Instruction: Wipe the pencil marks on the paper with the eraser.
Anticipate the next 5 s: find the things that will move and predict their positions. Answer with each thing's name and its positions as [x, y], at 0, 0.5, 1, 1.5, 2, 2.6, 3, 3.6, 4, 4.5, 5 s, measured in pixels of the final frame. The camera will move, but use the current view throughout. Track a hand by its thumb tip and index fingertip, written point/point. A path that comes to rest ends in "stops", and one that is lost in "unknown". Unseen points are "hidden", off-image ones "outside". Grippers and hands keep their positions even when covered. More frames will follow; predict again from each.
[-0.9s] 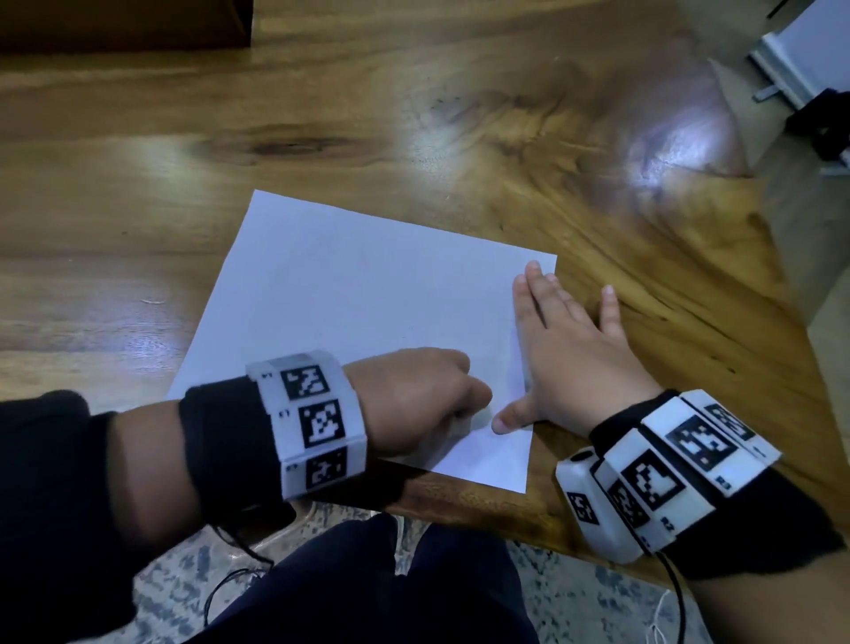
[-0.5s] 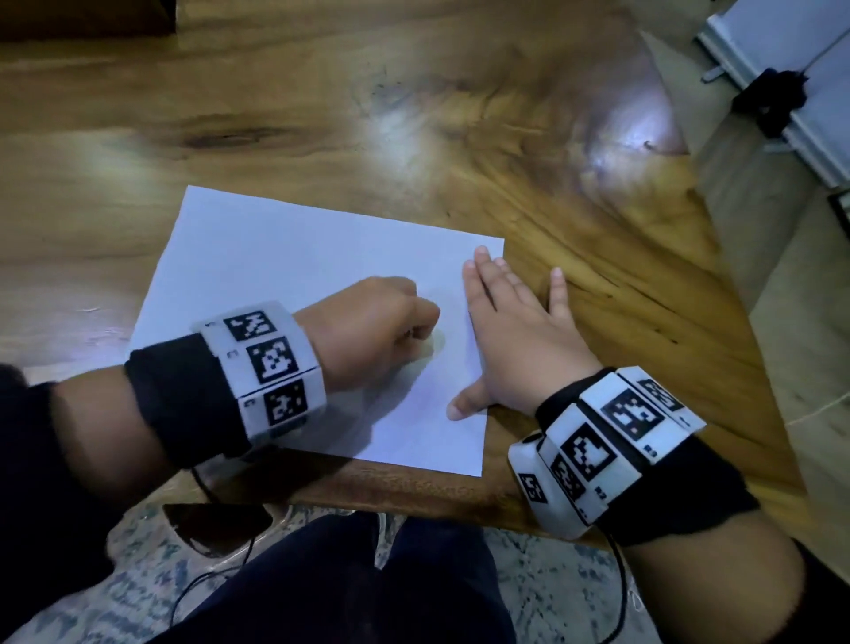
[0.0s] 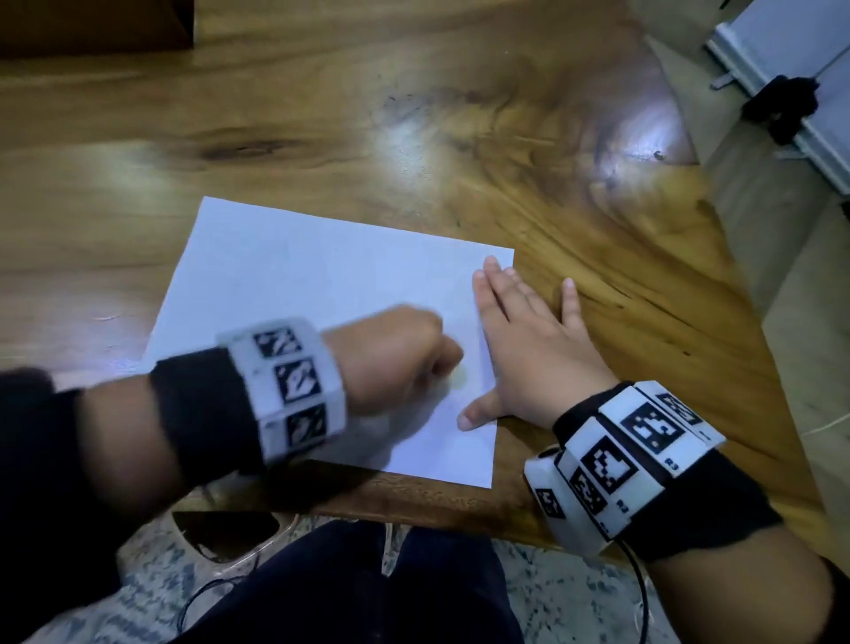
small white eraser: [452, 378] [435, 391] [457, 258] [468, 281] [455, 309] [475, 315] [470, 347] [443, 402] [457, 377] [465, 357] [462, 331]
left hand: [441, 368]/[430, 372] [434, 389]/[431, 393] [469, 253]/[465, 242] [474, 274]/[472, 271] [461, 302]/[455, 301] [473, 304]/[469, 305] [471, 333]/[464, 333] [442, 389]/[444, 394] [459, 364]/[451, 365] [457, 348]/[460, 348] [461, 409]/[441, 411]
right hand: [446, 425]/[478, 266] [448, 423]/[476, 262] [448, 402]/[494, 251] [448, 403]/[493, 252] [449, 404]/[493, 254] [449, 413]/[493, 255] [451, 414]/[493, 257] [451, 414]/[494, 256] [452, 413]/[494, 255] [456, 442]/[486, 270] [457, 445]/[488, 270]

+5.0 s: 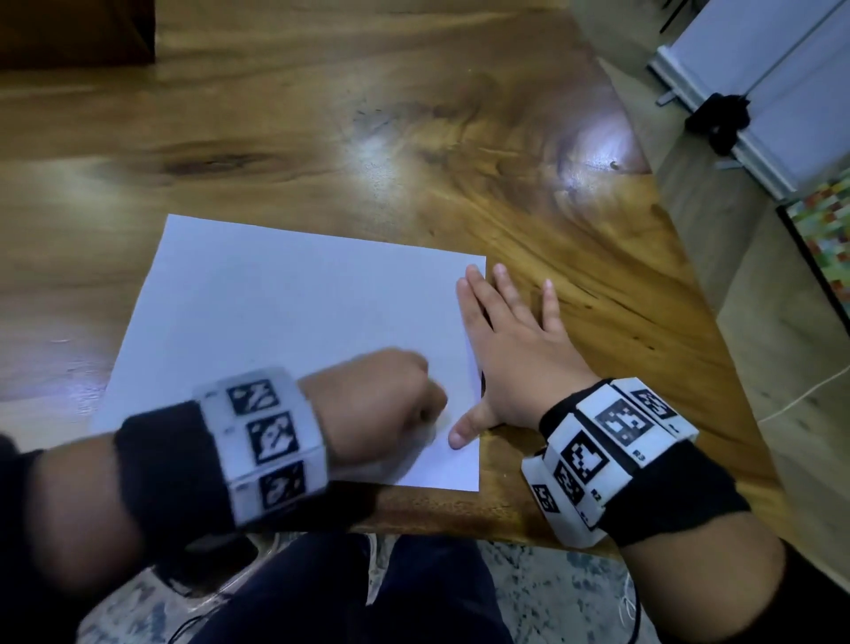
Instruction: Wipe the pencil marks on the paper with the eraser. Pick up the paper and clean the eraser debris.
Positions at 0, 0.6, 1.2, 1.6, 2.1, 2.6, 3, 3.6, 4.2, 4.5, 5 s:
white sheet of paper: [305, 349] [305, 349] [305, 349] [305, 349] [305, 349] [312, 366] [242, 470] outside outside outside outside
small white eraser: [441, 337] [436, 308] [453, 346] [424, 383] [344, 183] [337, 184] [337, 184] [337, 184] hidden hidden hidden
left hand: [444, 413]/[424, 416] [435, 307]/[439, 298] [457, 333]/[456, 325] [428, 373]/[420, 377] [334, 172]/[352, 168] [169, 423]/[159, 367] [70, 577]/[41, 597] outside outside outside outside
right hand: [441, 449]/[462, 276] [440, 447]/[463, 276] [440, 447]/[460, 277] [440, 447]/[463, 278] [439, 449]/[463, 276] [439, 456]/[442, 280] [411, 484]/[353, 311] outside outside/[11, 636] outside [137, 629]/[137, 594]

